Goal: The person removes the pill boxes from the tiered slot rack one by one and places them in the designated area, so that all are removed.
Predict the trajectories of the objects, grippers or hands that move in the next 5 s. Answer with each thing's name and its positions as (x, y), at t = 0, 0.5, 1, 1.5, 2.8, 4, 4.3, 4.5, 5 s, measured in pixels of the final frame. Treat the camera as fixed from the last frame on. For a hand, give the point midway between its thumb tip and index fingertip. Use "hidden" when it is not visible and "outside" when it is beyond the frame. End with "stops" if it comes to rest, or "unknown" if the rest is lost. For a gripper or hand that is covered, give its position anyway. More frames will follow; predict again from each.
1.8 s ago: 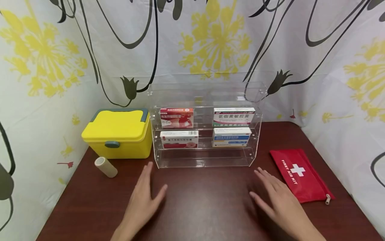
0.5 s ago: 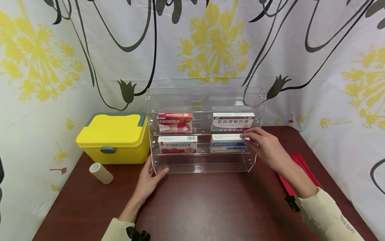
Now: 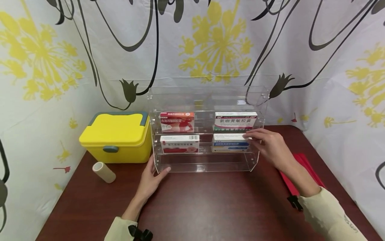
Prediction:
blue and white pill box: (230, 143) (231, 138) (239, 134) (238, 185) (236, 189) (233, 192) stops
right hand: (251, 139) (253, 135) (266, 131) (254, 171) (249, 177) (215, 142) (205, 141) (201, 139) (194, 141)

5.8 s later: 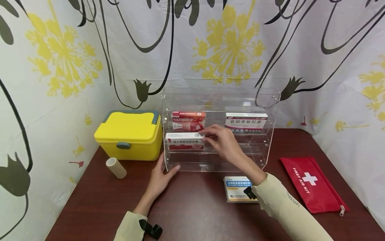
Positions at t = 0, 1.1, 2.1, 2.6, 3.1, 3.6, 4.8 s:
white pill box with red stripe: (185, 141) (197, 171) (195, 190) stops
right hand: (204, 137) (218, 160) (213, 179) (212, 177) (213, 178) (213, 177) (266, 134)

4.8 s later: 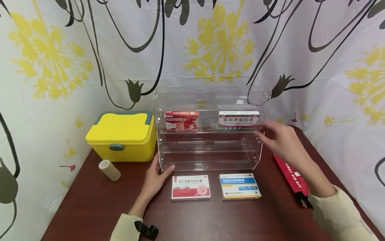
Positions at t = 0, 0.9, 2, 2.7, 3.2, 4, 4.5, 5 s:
white, green and magenta pill box: (238, 120) (237, 121) (234, 121) (237, 114) (244, 105) (249, 134) (249, 176) (251, 214)
right hand: (258, 131) (255, 117) (257, 114) (261, 106) (271, 96) (276, 126) (271, 166) (270, 200)

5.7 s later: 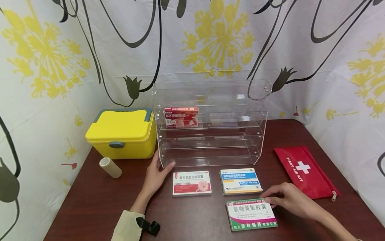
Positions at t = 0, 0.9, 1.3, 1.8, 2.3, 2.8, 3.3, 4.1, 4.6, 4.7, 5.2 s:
red and orange pill box: (182, 117) (182, 117) (182, 117) (182, 117) (182, 117) (176, 118) (175, 118) (178, 108) (179, 112) (183, 121) (189, 182)
right hand: (266, 201) (271, 197) (269, 176) (229, 113) (202, 111) (192, 112) (190, 112) (195, 100) (202, 104) (204, 114) (208, 171)

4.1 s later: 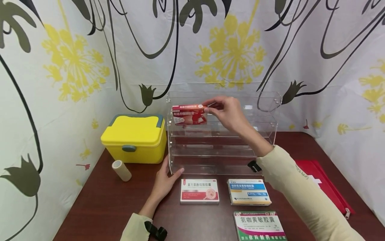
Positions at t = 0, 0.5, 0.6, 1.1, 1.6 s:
red and orange pill box: (189, 115) (191, 118) (194, 128) (197, 187) (200, 223)
right hand: (207, 108) (214, 112) (215, 121) (218, 177) (218, 208)

